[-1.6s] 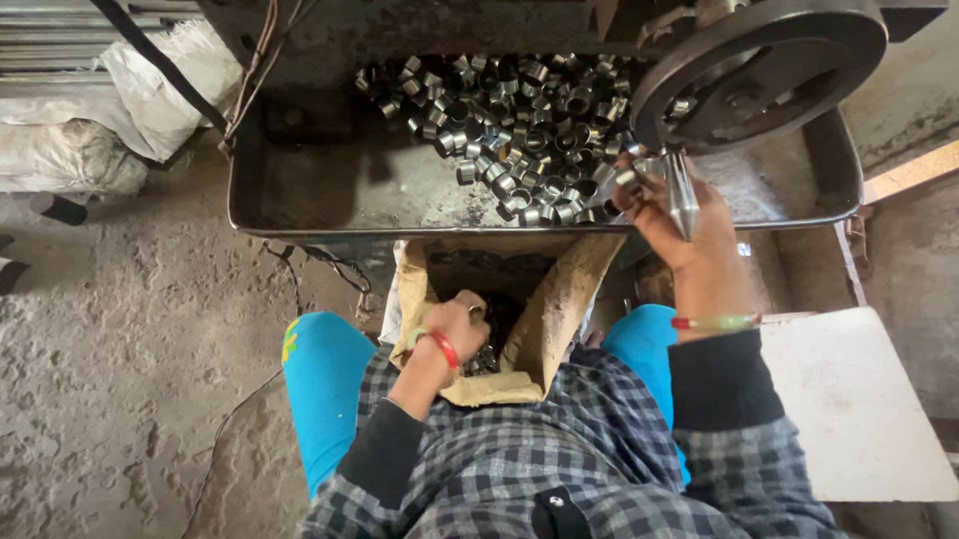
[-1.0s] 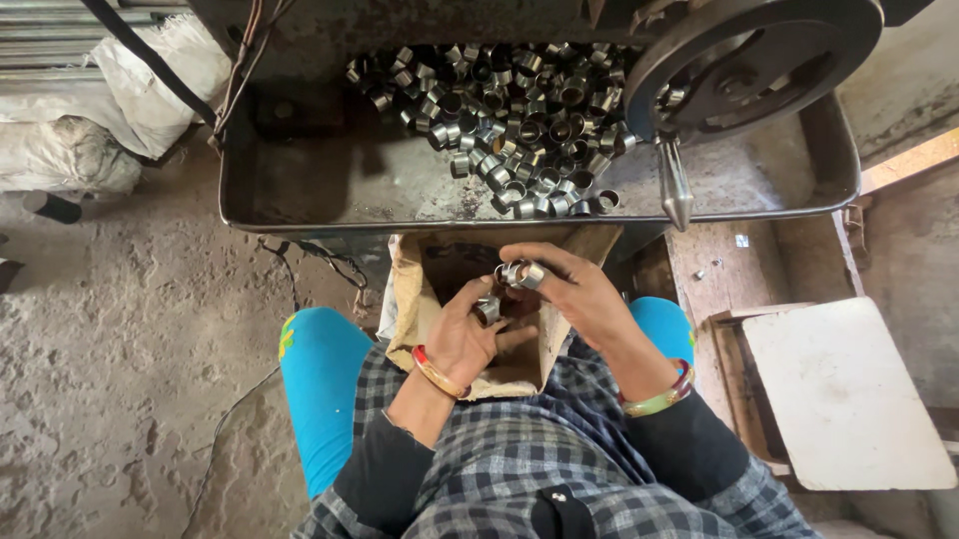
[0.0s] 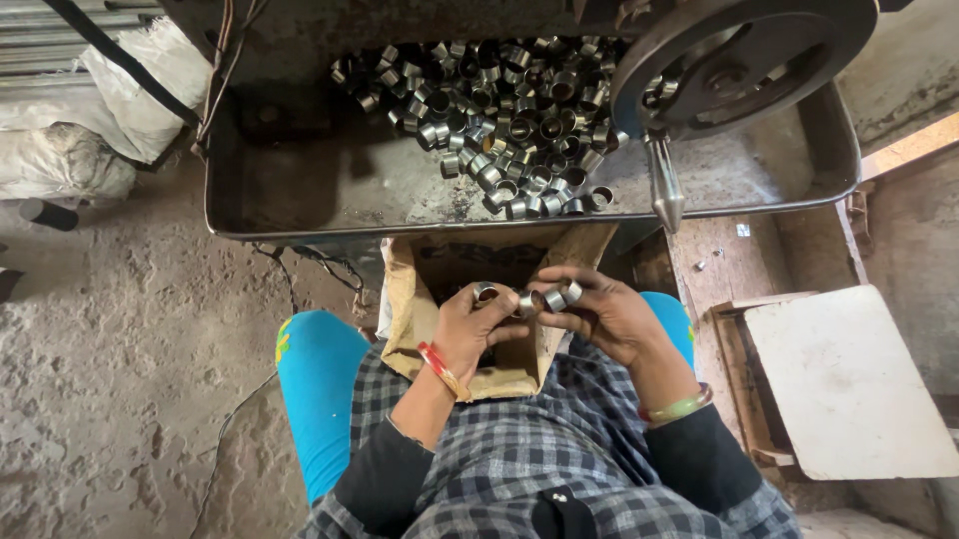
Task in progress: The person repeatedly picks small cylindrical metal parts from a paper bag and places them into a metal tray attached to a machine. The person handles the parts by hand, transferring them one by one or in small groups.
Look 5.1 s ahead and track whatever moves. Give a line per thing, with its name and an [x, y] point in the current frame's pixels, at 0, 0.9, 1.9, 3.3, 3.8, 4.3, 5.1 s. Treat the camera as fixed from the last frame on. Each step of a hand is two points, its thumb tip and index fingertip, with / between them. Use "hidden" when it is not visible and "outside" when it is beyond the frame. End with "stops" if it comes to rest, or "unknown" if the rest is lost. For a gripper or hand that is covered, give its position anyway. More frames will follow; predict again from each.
bunch of shiny metal rings: [554, 298] [569, 308] [533, 330] [539, 326] [542, 319] [572, 307] [528, 300]
bunch of shiny metal rings: hidden hidden hidden [461, 188] [464, 217] [480, 313] [477, 321]
left hand: [508, 296]/[511, 297] [487, 307]/[481, 293] [504, 305]/[497, 278] [452, 205]/[464, 152] [450, 230]/[459, 178] [466, 325]/[483, 286] [464, 313]/[480, 279]
right hand: [568, 288]/[547, 275] [573, 304]/[550, 280] [543, 320]/[525, 310] [551, 319]/[529, 303] [558, 304]/[530, 292] [583, 300]/[559, 282] [534, 294]/[505, 274]

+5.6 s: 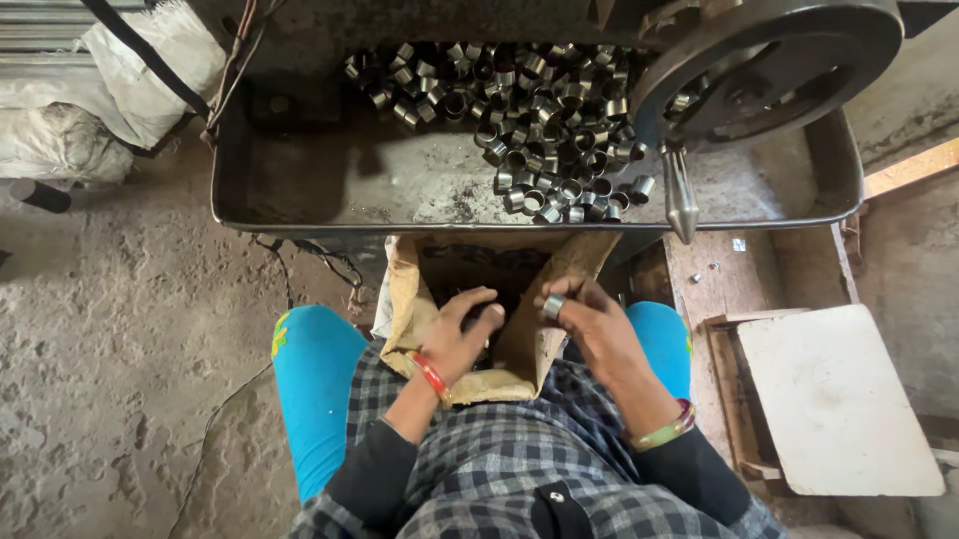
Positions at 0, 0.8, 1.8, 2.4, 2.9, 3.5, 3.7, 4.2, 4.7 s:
bunch of shiny metal rings: [553, 307] [556, 333] [563, 292] [522, 334] [518, 355] [519, 355] [530, 344] [546, 306] hidden
bunch of shiny metal rings: hidden [513, 139] [494, 280] [490, 321] hidden hidden hidden hidden hidden
bunch of shiny metal rings: hidden hidden hidden hidden hidden [495, 152] [469, 163] [497, 286] [497, 322]
left hand: [498, 306]/[500, 288] [525, 210]/[522, 151] [472, 267]/[506, 260] [498, 328]/[504, 318] [469, 161]/[456, 127] [488, 168]/[499, 144] [469, 157]/[466, 123] [481, 269]/[492, 251] [508, 331]/[513, 297]
right hand: [556, 301]/[551, 289] [558, 327]/[548, 316] [566, 282]/[565, 277] [518, 329]/[507, 324] [519, 348]/[513, 338] [518, 348]/[514, 346] [531, 338]/[524, 335] [546, 302]/[545, 302] [575, 270]/[583, 260]

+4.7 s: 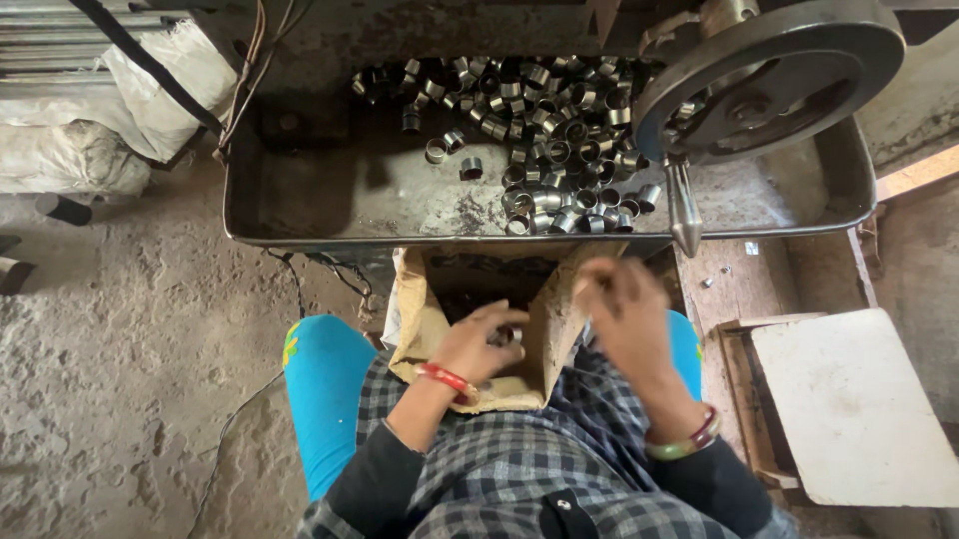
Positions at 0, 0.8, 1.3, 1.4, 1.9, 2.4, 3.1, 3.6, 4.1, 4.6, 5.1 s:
bunch of shiny metal rings: hidden hidden [479, 164] [493, 157] [531, 292] [482, 307] hidden hidden hidden hidden hidden
bunch of shiny metal rings: hidden hidden hidden [654, 195] [608, 231] [561, 276] [550, 332] [566, 330] [581, 334] [579, 340] [582, 327]
bunch of shiny metal rings: hidden hidden hidden hidden hidden hidden hidden hidden hidden [481, 181] [483, 240]
left hand: [516, 344]/[521, 310] [511, 237]/[520, 225] [479, 172]/[489, 152] [491, 172]/[496, 153] [509, 278]/[538, 266] [467, 299]/[485, 277] [549, 341]/[538, 286] [558, 289]/[557, 263] [549, 230]/[527, 176] [492, 210]/[469, 173] [446, 216]/[485, 202]
right hand: [582, 284]/[590, 274] [581, 217]/[632, 156] [655, 152]/[659, 156] [698, 136]/[677, 150] [643, 192]/[609, 193] [605, 228]/[556, 234] [555, 293]/[539, 303] [577, 286]/[559, 296] [587, 297]/[574, 311] [584, 302]/[573, 316] [595, 287]/[578, 304]

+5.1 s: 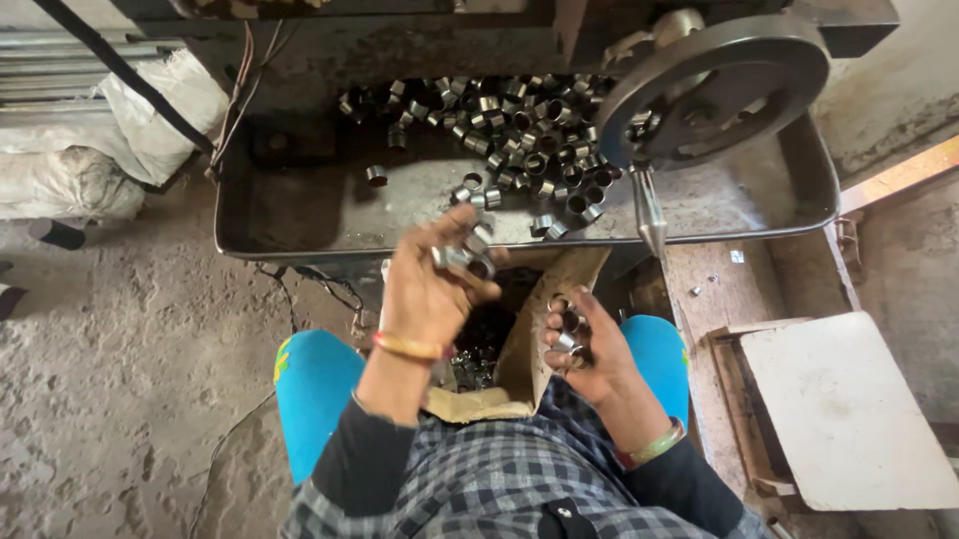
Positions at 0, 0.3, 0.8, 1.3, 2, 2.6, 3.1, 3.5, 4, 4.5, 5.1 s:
bunch of shiny metal rings: [569, 332] [567, 328] [542, 359] [538, 352] [538, 332] [560, 258] hidden hidden hidden hidden hidden
bunch of shiny metal rings: [468, 249] [498, 297] [480, 328] hidden hidden hidden hidden hidden hidden hidden hidden
bunch of shiny metal rings: hidden hidden hidden hidden hidden [435, 207] [483, 303] [488, 313] [489, 337] hidden hidden
bunch of shiny metal rings: hidden hidden hidden hidden hidden hidden hidden hidden [603, 207] [517, 250] [539, 272]
bunch of shiny metal rings: hidden hidden hidden hidden hidden hidden hidden hidden hidden [487, 308] [481, 328]
left hand: [430, 226]/[468, 213] [475, 311]/[490, 270] [485, 338]/[472, 303] [539, 333]/[525, 286] [490, 215]/[487, 193] [455, 200]/[453, 195] [457, 266]/[489, 258] [473, 334]/[492, 277] [476, 346]/[490, 302] [473, 301]/[506, 281] [464, 295]/[496, 290]
right hand: [580, 293]/[564, 310] [574, 292]/[561, 306] [534, 325]/[519, 330] [546, 316]/[528, 317] [574, 296]/[522, 307] [543, 281]/[559, 257] [534, 233]/[586, 170] [568, 219]/[590, 166] [590, 176]/[608, 163] [514, 267]/[507, 250] [546, 278]/[531, 275]

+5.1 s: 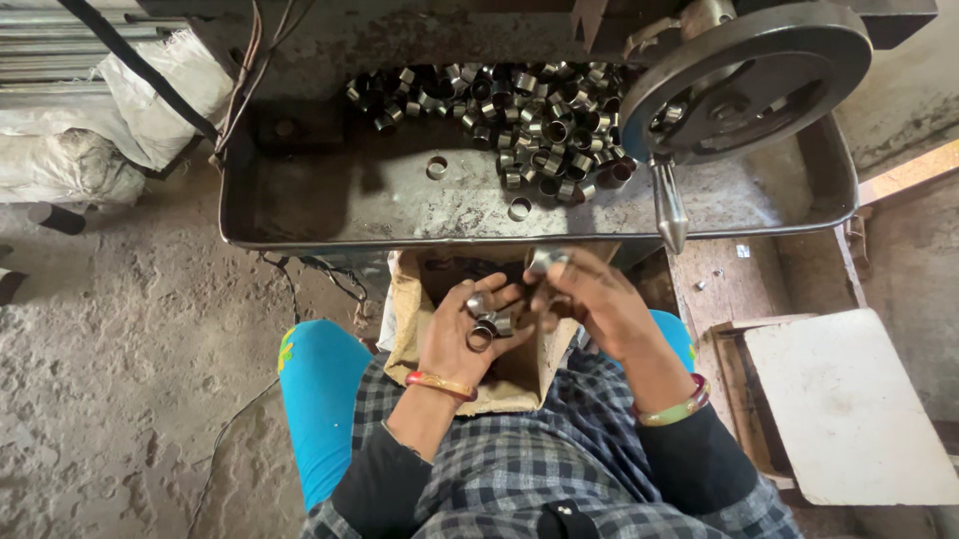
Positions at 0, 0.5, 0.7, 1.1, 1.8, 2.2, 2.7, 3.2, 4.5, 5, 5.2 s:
bunch of shiny metal rings: [547, 264] [564, 268] [605, 240] hidden hidden hidden hidden hidden hidden hidden hidden
bunch of shiny metal rings: hidden hidden hidden hidden [479, 180] [495, 264] [493, 306] [496, 314] hidden hidden hidden
bunch of shiny metal rings: hidden hidden hidden hidden [614, 200] [587, 196] [581, 219] [594, 214] hidden hidden hidden
bunch of shiny metal rings: hidden hidden hidden hidden hidden hidden hidden hidden [455, 169] [447, 193] [468, 231]
left hand: [469, 286]/[501, 281] [507, 315]/[492, 287] [504, 300]/[495, 279] [532, 208]/[496, 154] [470, 153]/[483, 137] [476, 227]/[502, 218] [517, 298]/[514, 282] [525, 317]/[506, 282] [459, 187]/[453, 153] [431, 173]/[444, 147] [454, 235]/[470, 183]
right hand: [555, 270]/[538, 266] [564, 274]/[547, 277] [594, 249]/[589, 242] [578, 216]/[601, 164] [635, 176]/[635, 164] [602, 192]/[593, 180] [595, 213]/[584, 203] [583, 223]/[578, 212] [611, 186]/[627, 160] [641, 172]/[644, 163] [638, 173]/[642, 165]

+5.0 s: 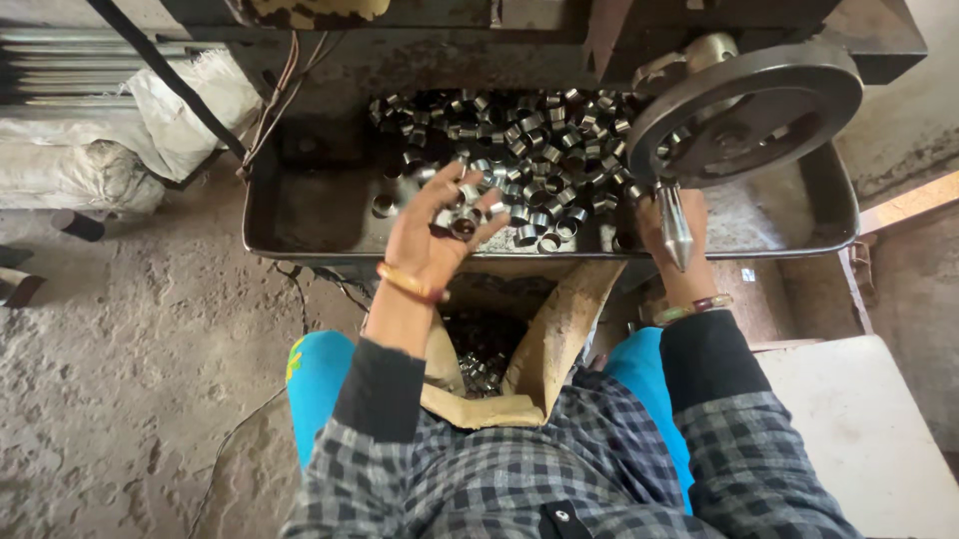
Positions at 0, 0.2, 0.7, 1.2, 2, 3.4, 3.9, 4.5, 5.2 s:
bunch of shiny metal rings: [465, 211] [485, 248] [517, 314] hidden hidden hidden hidden hidden hidden
bunch of shiny metal rings: hidden hidden hidden hidden [462, 187] [502, 331] [479, 334] hidden hidden
bunch of shiny metal rings: hidden hidden hidden hidden [627, 222] [595, 309] [565, 326] hidden hidden
left hand: [450, 192]/[463, 167] [471, 251]/[488, 202] [493, 338]/[524, 271] [473, 303]/[484, 251] [465, 206]/[462, 179] [488, 326]/[498, 310] [497, 338]/[484, 297] [508, 350]/[521, 331] [539, 241]/[506, 185]
right hand: [650, 197]/[652, 189] [647, 197]/[651, 190] [635, 204]/[650, 188] [632, 197]/[662, 169] [632, 224]/[648, 205] [607, 293]/[579, 294] [579, 314]/[555, 322] [520, 343]/[512, 334] [566, 233]/[606, 179]

